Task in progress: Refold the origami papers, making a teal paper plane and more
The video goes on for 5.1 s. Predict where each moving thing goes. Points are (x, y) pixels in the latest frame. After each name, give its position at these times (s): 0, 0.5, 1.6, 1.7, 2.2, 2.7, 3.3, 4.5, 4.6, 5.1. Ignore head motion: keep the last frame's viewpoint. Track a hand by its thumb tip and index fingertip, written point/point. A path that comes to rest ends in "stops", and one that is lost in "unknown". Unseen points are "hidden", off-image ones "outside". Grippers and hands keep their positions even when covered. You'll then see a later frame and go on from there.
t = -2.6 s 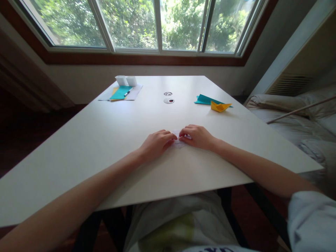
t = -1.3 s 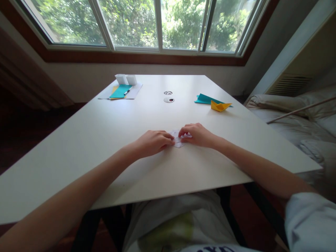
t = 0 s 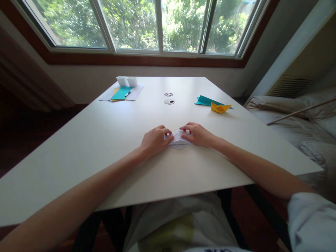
white origami paper: (177, 139) (178, 139) (178, 140) (178, 140) (177, 140) (178, 139) (178, 141) (181, 142) (181, 142) (184, 133)
left hand: (173, 136)/(171, 135) (173, 136)/(172, 134) (170, 138)/(173, 140) (170, 138)/(176, 138) (169, 139)/(174, 140) (172, 145)/(171, 139) (175, 143)/(171, 140) (175, 146)/(176, 146) (176, 146)/(177, 146) (171, 129)/(172, 129)
right hand: (182, 136)/(179, 131) (182, 136)/(181, 132) (188, 136)/(181, 140) (187, 136)/(180, 139) (188, 138)/(179, 139) (188, 142)/(185, 139) (184, 141)/(178, 138) (192, 138)/(179, 143) (192, 138)/(179, 143) (191, 146)/(180, 135)

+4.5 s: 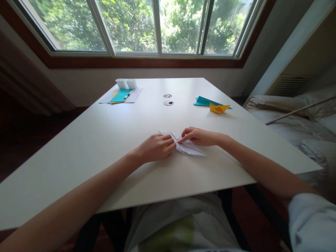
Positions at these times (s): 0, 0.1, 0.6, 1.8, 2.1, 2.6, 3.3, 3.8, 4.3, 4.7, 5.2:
white origami paper: (180, 143) (179, 144) (182, 134) (176, 132) (172, 135) (169, 141) (174, 139) stops
left hand: (173, 148)/(174, 148) (174, 147)/(175, 148) (169, 131)/(170, 131) (175, 135)/(175, 134) (170, 139)/(169, 138) (166, 139)/(163, 142) (165, 144)/(173, 145) (168, 146)/(176, 145) (164, 148)/(166, 149) (167, 144)/(166, 146) (166, 141)/(170, 140)
right hand: (190, 139)/(177, 144) (190, 139)/(177, 144) (189, 147)/(178, 137) (178, 131)/(175, 128) (187, 119)/(187, 112) (178, 142)/(172, 142) (183, 144)/(177, 140) (183, 145)/(176, 142) (182, 145)/(182, 145) (181, 143)/(182, 143) (179, 139)/(178, 138)

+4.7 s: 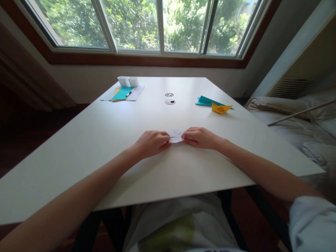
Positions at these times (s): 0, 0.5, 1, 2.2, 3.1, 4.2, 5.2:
left hand: (169, 143)/(168, 145) (168, 140)/(172, 138) (167, 144)/(177, 143) (173, 140)/(170, 142) (172, 136)/(173, 134) (172, 137)/(174, 134) (172, 140)/(175, 139)
right hand: (184, 142)/(184, 142) (181, 138)/(180, 137) (180, 138)/(182, 139) (181, 140)/(182, 140) (180, 141)/(179, 139) (182, 136)/(178, 133) (184, 137)/(180, 139)

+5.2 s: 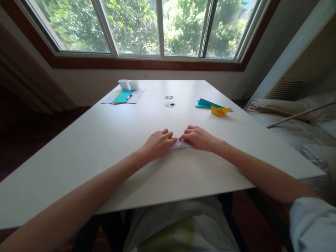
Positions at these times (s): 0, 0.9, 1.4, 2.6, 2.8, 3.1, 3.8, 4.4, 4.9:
left hand: (172, 143)/(175, 141) (166, 143)/(167, 145) (165, 154)/(174, 153) (175, 151)/(176, 147) (172, 140)/(174, 140) (173, 140)/(171, 134) (173, 141)/(171, 137) (172, 140)/(173, 136) (174, 141)/(174, 139)
right hand: (184, 140)/(180, 142) (183, 144)/(184, 139) (186, 142)/(181, 144) (188, 146)/(179, 144) (183, 142)/(179, 143) (180, 142)/(180, 130) (181, 142)/(181, 134) (182, 140)/(181, 135) (183, 139)/(181, 137)

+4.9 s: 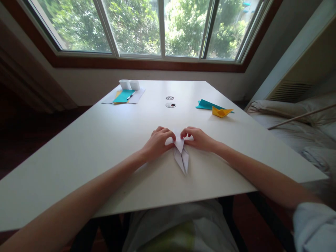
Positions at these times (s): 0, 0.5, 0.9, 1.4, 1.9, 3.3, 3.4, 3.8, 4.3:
left hand: (175, 143)/(175, 141) (175, 143)/(177, 140) (174, 145)/(178, 146) (174, 163)/(180, 146) (174, 154)/(178, 146) (176, 144)/(176, 146) (175, 142)/(176, 144) (175, 141)/(177, 142) (177, 146)/(179, 147)
right hand: (184, 141)/(182, 140) (183, 141)/(183, 139) (186, 145)/(180, 147) (187, 151)/(181, 147) (185, 152)/(180, 150) (182, 141)/(181, 143) (182, 140)/(181, 142) (182, 139)/(180, 139) (183, 143)/(180, 144)

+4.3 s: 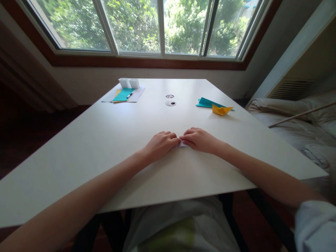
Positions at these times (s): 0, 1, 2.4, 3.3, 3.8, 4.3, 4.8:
white origami paper: (181, 143) (178, 137) (179, 140) (179, 141) (181, 140) (182, 139) (178, 148)
left hand: (177, 144)/(179, 145) (171, 138)/(176, 132) (175, 144)/(176, 145) (177, 144)/(176, 141) (177, 144)/(179, 144) (175, 143)/(177, 145) (175, 138)/(174, 140)
right hand: (183, 140)/(180, 141) (185, 136)/(180, 131) (185, 142)/(181, 142) (184, 137)/(181, 140) (181, 135)/(181, 138) (181, 134)/(179, 135) (179, 144)/(178, 140)

